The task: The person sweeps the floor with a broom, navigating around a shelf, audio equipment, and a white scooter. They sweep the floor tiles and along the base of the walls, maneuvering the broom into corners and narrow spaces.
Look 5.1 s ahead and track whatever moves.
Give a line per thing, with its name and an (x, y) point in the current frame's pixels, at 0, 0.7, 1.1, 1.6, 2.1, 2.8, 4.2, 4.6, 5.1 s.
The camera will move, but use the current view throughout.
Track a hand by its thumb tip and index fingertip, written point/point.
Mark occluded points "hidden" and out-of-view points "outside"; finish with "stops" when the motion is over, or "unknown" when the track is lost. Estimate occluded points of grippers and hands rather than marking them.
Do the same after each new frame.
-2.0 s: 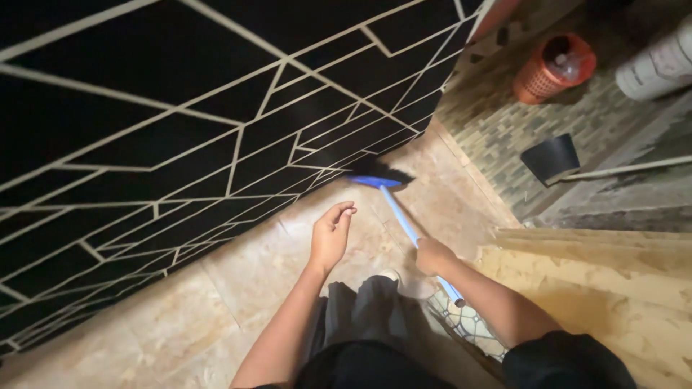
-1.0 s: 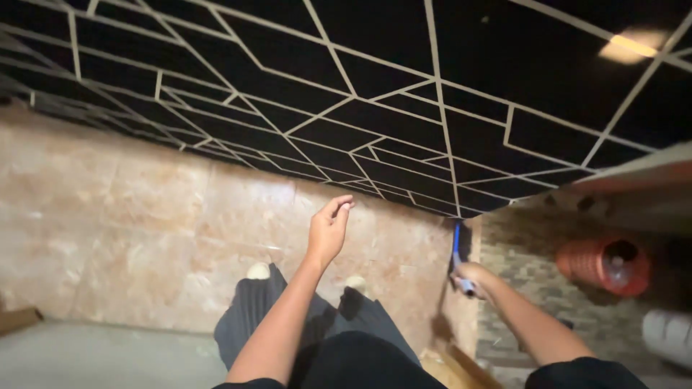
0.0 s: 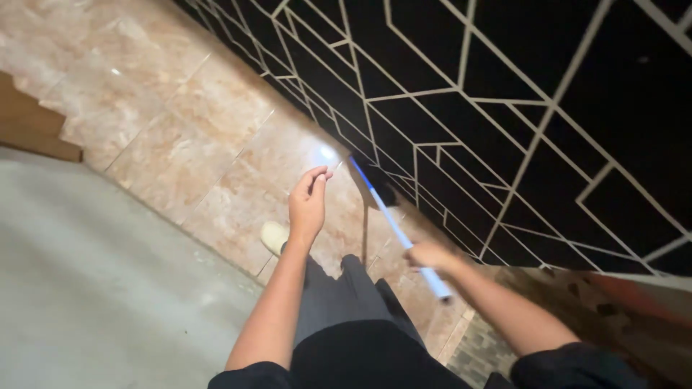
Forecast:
blue broom with black bristles: (387, 216) (327, 179) (282, 141) (236, 121) (247, 109) (287, 114) (309, 214) (340, 225) (307, 148)
left hand: (321, 178)/(325, 168) (234, 159)/(238, 151) (182, 133)/(186, 126) (145, 116)/(151, 109) (152, 120)/(155, 113) (235, 167)/(229, 163) (341, 278)/(331, 274) (323, 265)/(312, 261) (300, 237)/(290, 233)
right hand: (405, 256)/(403, 251) (337, 214)/(339, 205) (316, 165)/(313, 157) (268, 135)/(268, 133) (258, 132)/(262, 128) (311, 130)/(307, 124) (324, 186)/(325, 184) (369, 202)/(373, 204) (334, 117)/(335, 125)

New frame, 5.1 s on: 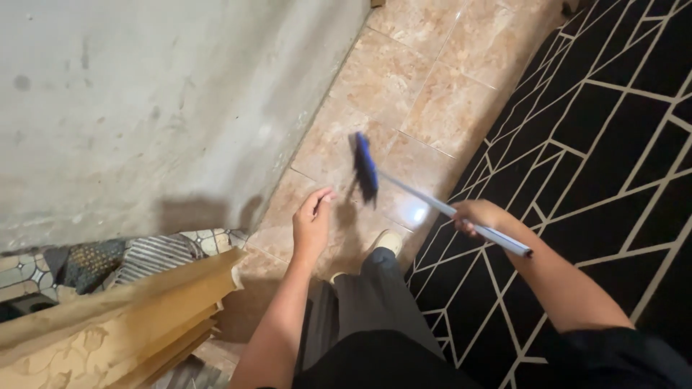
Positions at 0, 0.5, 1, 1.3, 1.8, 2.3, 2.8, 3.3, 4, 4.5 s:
blue broom with black bristles: (416, 193) (368, 204) (396, 123) (391, 127) (437, 125) (392, 71) (391, 33) (449, 31) (462, 37) (536, 40)
left hand: (326, 199)/(329, 189) (354, 158)/(355, 152) (363, 140)/(365, 131) (379, 126)/(382, 119) (393, 93)/(396, 88) (377, 30)/(381, 28) outside outside outside outside
right hand: (454, 214)/(446, 217) (405, 218)/(393, 216) (416, 148)/(415, 149) (404, 167)/(402, 157) (465, 146)/(463, 147) (413, 102)/(411, 100) (413, 66)/(410, 66) (457, 69)/(452, 71) (464, 55)/(467, 56) (523, 65)/(524, 64)

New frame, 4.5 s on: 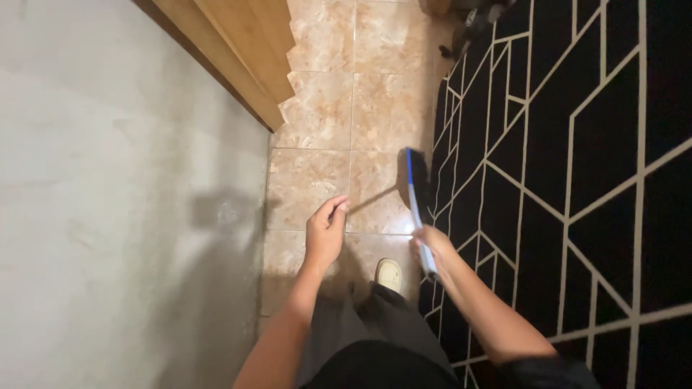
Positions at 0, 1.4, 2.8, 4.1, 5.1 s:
blue broom with black bristles: (415, 207) (421, 93) outside (412, 21) (411, 1)
left hand: (343, 205)/(345, 198) (370, 82)/(372, 76) outside (384, 15)/(383, 12) outside
right hand: (415, 237)/(416, 235) (413, 111)/(416, 112) (451, 5)/(450, 4) (444, 42)/(436, 43) (437, 7)/(440, 7)

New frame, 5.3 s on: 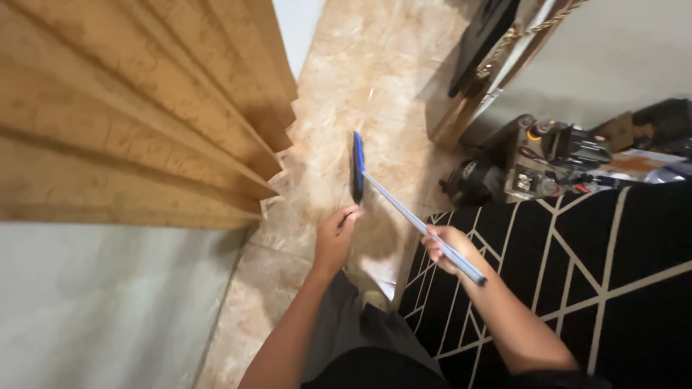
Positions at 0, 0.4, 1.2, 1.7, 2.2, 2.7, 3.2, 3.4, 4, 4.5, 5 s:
blue broom with black bristles: (397, 204) (403, 212) (404, 131) (451, 85) (447, 61) (412, 62) (379, 121) (382, 131) (394, 47) (367, 49) outside
left hand: (353, 216)/(357, 209) (342, 163)/(349, 158) (338, 99)/(343, 96) (374, 53)/(377, 50) (393, 35)/(394, 31) (382, 39)/(384, 36) (381, 35)/(383, 32) (380, 31)/(382, 29) (371, 19)/(373, 16) outside outside
right hand: (430, 226)/(424, 229) (396, 225)/(401, 227) (392, 156)/(393, 155) (451, 107)/(454, 107) (472, 82)/(470, 85) (426, 76)/(430, 79) (414, 116)/(407, 127) (418, 122)/(410, 132) (422, 70)/(416, 69) (405, 43)/(400, 51) (384, 7)/(385, 12)

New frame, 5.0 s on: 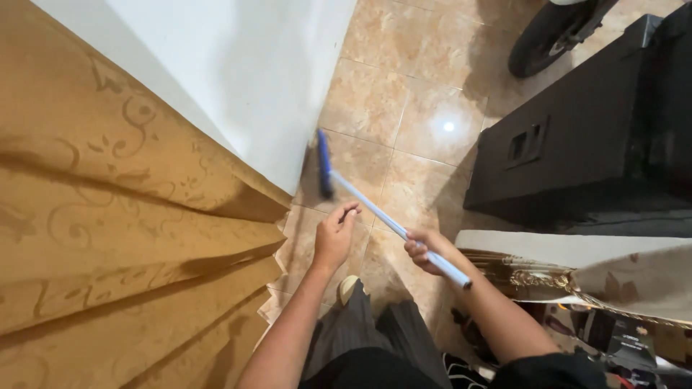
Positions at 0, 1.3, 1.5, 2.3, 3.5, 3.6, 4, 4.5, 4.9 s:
blue broom with black bristles: (371, 206) (434, 148) (472, 136) (510, 94) outside outside outside (469, 42) (471, 12)
left hand: (353, 213)/(356, 204) (422, 141)/(424, 136) (436, 120)/(438, 115) (466, 66)/(467, 63) outside outside outside outside outside
right hand: (409, 232)/(409, 235) (446, 167)/(448, 168) (499, 166)/(501, 170) (514, 117)/(517, 119) outside outside outside (509, 31)/(488, 45) outside

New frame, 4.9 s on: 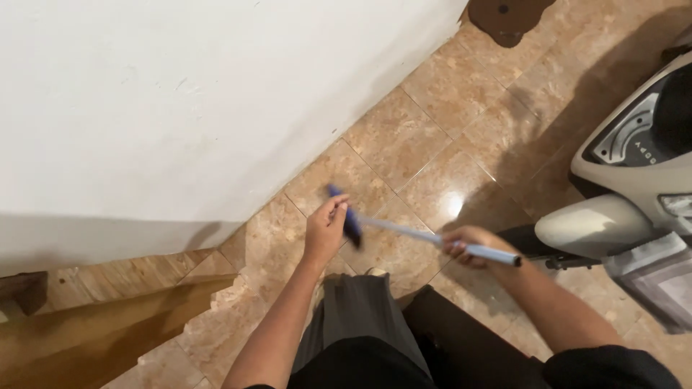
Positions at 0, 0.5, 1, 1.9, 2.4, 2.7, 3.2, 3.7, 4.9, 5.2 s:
blue broom with black bristles: (399, 229) (407, 214) (377, 203) (428, 171) (498, 93) (480, 166) (532, 120) (476, 135) (494, 117) (515, 65)
left hand: (345, 205)/(348, 197) (373, 183)/(375, 175) (396, 144)/(398, 138) (446, 82)/(444, 77) (464, 108)/(458, 103) (463, 117)/(456, 112) (464, 120)/(458, 114) (483, 68)/(476, 62) (533, 0)/outside outside
right hand: (446, 237)/(441, 243) (442, 244)/(433, 235) (418, 203)/(422, 205) (461, 166)/(465, 172) (535, 103)/(526, 101) (519, 163)/(504, 163) (583, 112)/(571, 115) (526, 126)/(507, 132) (533, 108)/(515, 115) (560, 51)/(543, 61)

